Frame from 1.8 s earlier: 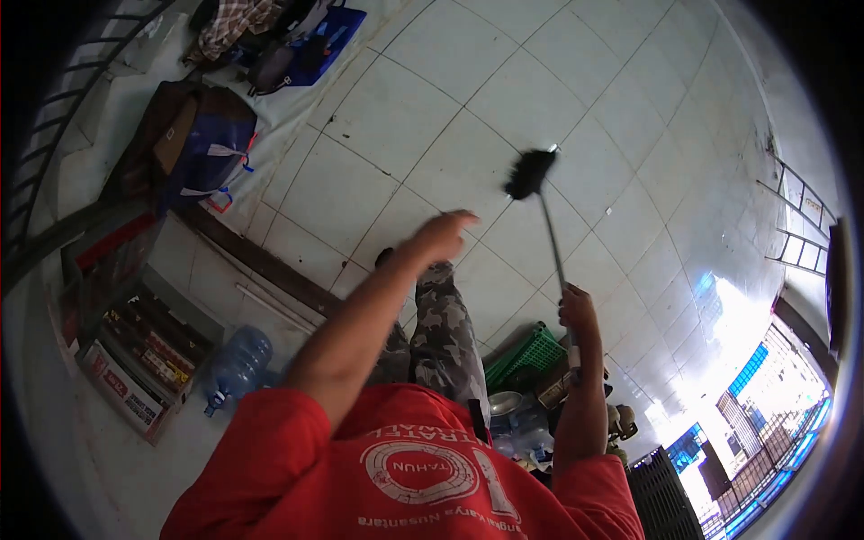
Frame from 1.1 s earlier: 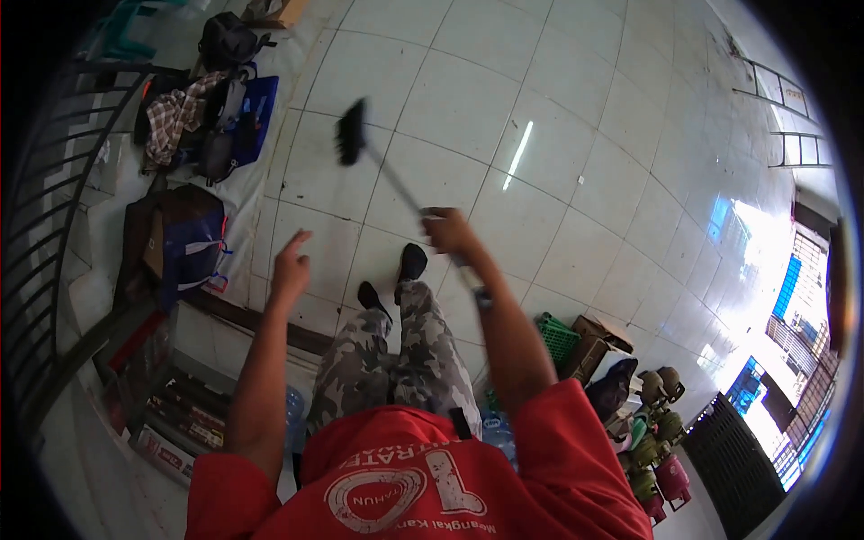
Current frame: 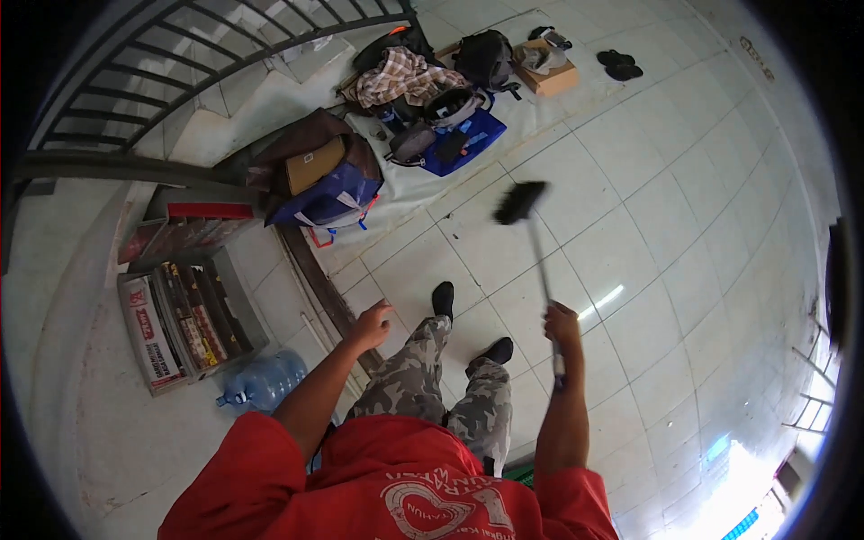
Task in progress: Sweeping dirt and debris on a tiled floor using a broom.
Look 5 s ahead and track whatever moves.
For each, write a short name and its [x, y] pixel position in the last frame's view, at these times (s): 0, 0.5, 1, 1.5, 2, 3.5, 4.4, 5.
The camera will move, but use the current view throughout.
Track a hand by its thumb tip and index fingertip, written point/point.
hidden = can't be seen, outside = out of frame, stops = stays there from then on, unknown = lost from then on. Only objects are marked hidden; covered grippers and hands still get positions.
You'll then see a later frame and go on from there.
broom with black bristles and silver handle: [537, 254] [514, 305] [484, 232] [682, 226] [647, 232] [685, 422] [711, 419] [618, 472]
left hand: [387, 323]/[394, 308] [351, 306]/[354, 296] [363, 278]/[366, 264] [431, 246]/[433, 234] [590, 222]/[595, 208] [751, 266]/[750, 269] [758, 362]/[756, 371] [765, 403]/[762, 409]
right hand: [550, 314]/[547, 314] [518, 394]/[519, 386] [515, 289]/[514, 282] [688, 268]/[690, 275] [640, 289]/[635, 285] [668, 431]/[668, 428] [714, 411]/[713, 415] [622, 455]/[620, 454]

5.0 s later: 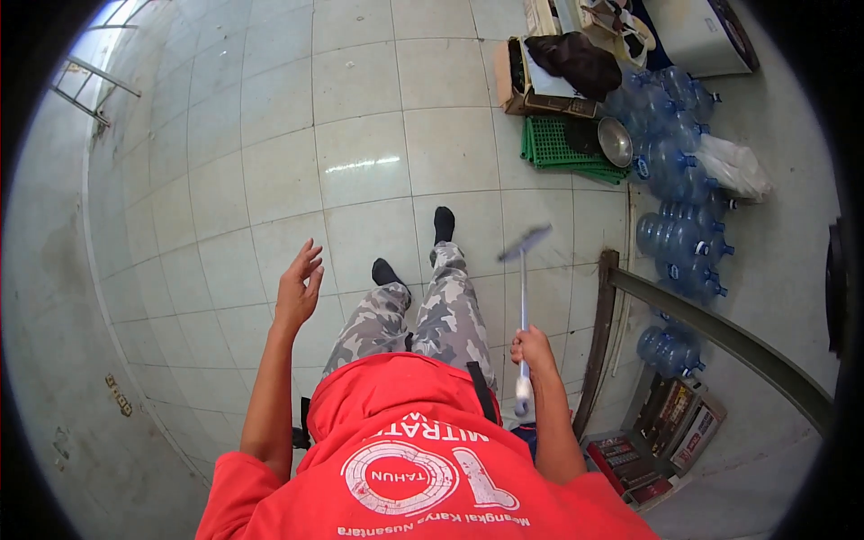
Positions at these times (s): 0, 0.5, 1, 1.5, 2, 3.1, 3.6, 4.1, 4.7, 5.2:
broom with black bristles and silver handle: [524, 288] [468, 136] [474, 114] [494, 71] [504, 45] [458, 154] [497, 161] [459, 175] [503, 153] [459, 31]
left hand: [318, 268]/[317, 247] [383, 219]/[381, 196] [376, 191]/[372, 171] [351, 202]/[341, 184] [345, 220]/[336, 202] [342, 242]/[334, 224] [334, 244]/[329, 226] [375, 221]/[369, 200] [329, 225]/[319, 208] [348, 149]/[333, 135]
right hand: [516, 326]/[516, 327] [491, 203]/[488, 190] [509, 180]/[505, 167] [502, 110]/[501, 107] [498, 71]/[503, 67] [440, 166]/[440, 165] [533, 238]/[528, 234] [464, 176]/[468, 176] [517, 188]/[526, 191] [489, 72]/[488, 73]

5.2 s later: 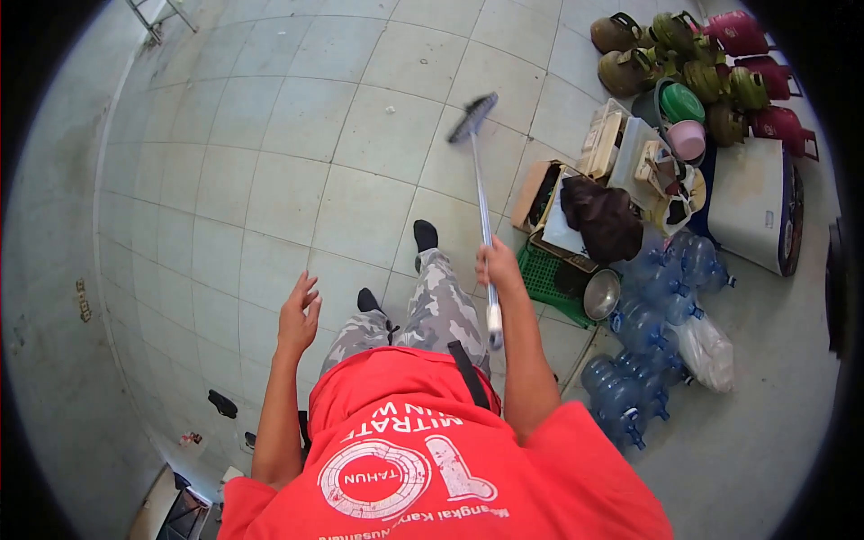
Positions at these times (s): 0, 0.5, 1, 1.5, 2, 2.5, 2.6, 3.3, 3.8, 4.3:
broom with black bristles and silver handle: [481, 184] [442, 91] [491, 160] [476, 157] [423, 197] [471, 26] [453, 79] [404, 83] [383, 164] [350, 137]
left hand: [315, 299]/[309, 275] [325, 299]/[313, 278] [347, 340]/[335, 327] [401, 336]/[387, 323] [463, 181]/[459, 183] [459, 135]/[445, 134] [448, 167]/[433, 167] [389, 235]/[376, 239] [367, 200]/[355, 201] [327, 254]/[319, 259]
right hand: [482, 250]/[483, 246] [460, 131]/[463, 133] [478, 168]/[481, 172] [548, 205]/[535, 195] [490, 173]/[480, 175] [540, 35]/[530, 30] [548, 74]/[530, 65] [447, 78]/[452, 79] [461, 145]/[447, 138] [395, 111]/[391, 116]

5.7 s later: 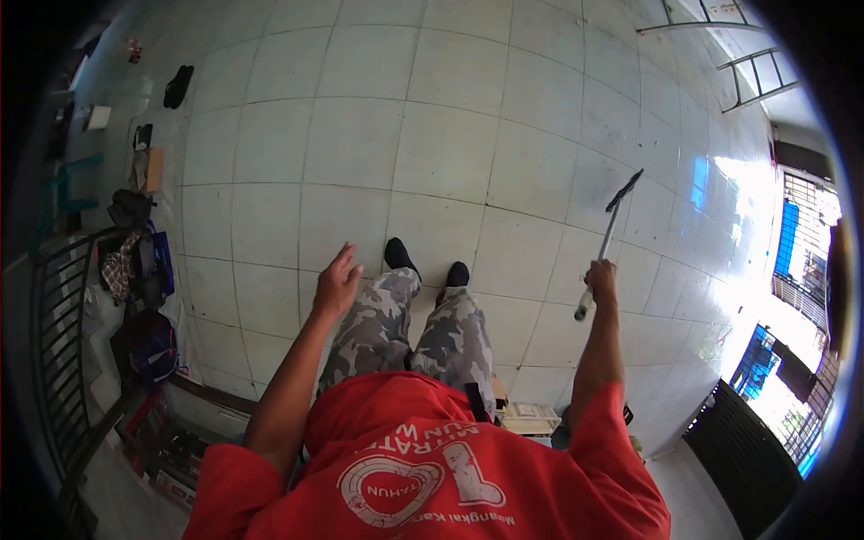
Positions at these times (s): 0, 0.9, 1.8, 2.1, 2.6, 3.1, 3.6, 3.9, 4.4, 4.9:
broom with black bristles and silver handle: [609, 232] [542, 140] [488, 87] [623, 109] [433, 33] [634, 67] outside [550, 0] [620, 1] outside
left hand: [359, 266]/[352, 245] [475, 155]/[467, 151] [467, 87]/[462, 94] [512, 52]/[506, 58] [473, 57]/[455, 61] [532, 14]/[517, 19] outside outside outside outside
right hand: [584, 265]/[588, 269] [565, 188]/[565, 191] [524, 132]/[521, 131] [601, 133]/[601, 137] [469, 86]/[467, 85] [637, 93]/[639, 97] [568, 29]/[562, 29] [578, 27]/[573, 31] [631, 24]/[631, 30] outside

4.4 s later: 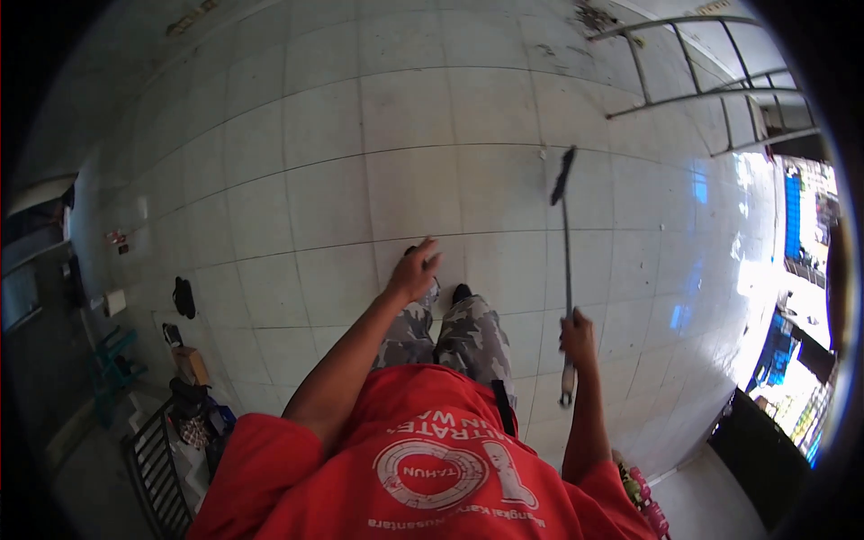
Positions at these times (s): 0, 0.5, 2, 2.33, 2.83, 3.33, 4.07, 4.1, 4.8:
broom with black bristles and silver handle: [567, 250] [379, 230] [586, 226] [394, 202] [467, 146] [603, 135] [590, 92] [592, 95] [557, 92]
left hand: [438, 256]/[433, 241] [381, 228]/[375, 219] [371, 215]/[368, 199] [454, 242]/[447, 226] [336, 193]/[334, 192] [419, 107]/[413, 107] [406, 90]/[402, 91] [409, 90]/[404, 93] [403, 72]/[398, 75]
right hand: [565, 321]/[565, 323] [409, 261]/[407, 253] [569, 276]/[574, 272] [472, 296]/[465, 286] [520, 179]/[516, 187] [615, 193]/[614, 197] [597, 134]/[598, 138] [592, 132]/[593, 137] [555, 150]/[560, 147]

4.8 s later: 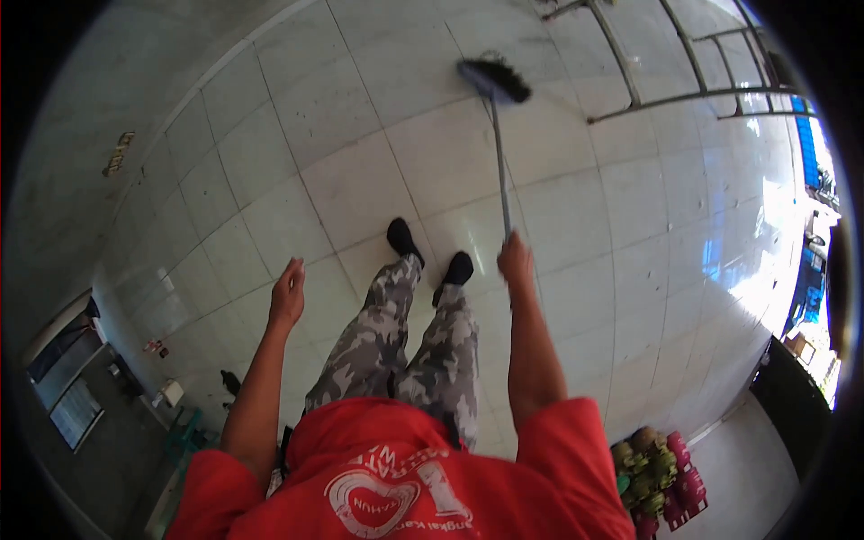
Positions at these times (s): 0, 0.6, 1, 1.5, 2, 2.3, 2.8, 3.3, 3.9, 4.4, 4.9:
broom with black bristles and silver handle: [501, 162] [501, 173] [507, 185] [372, 240] [375, 128] [534, 65] [643, 88] [620, 116] [552, 125] [552, 124] [605, 103]
left hand: [302, 271]/[302, 261] [318, 270]/[317, 259] [312, 273]/[312, 262] [303, 281]/[300, 269] [279, 273]/[274, 263] [303, 221]/[298, 211] [286, 219]/[281, 211] [294, 189]/[288, 182] [275, 146]/[270, 142] [324, 13]/[324, 14] outside
right hand: [506, 256]/[513, 244] [512, 277]/[523, 260] [513, 277]/[522, 263] [448, 361]/[446, 331] [448, 170]/[443, 166] [596, 118]/[586, 121] [651, 156]/[653, 163] [621, 189]/[625, 179] [544, 225]/[550, 218] [521, 228]/[525, 231] [580, 182]/[587, 183]

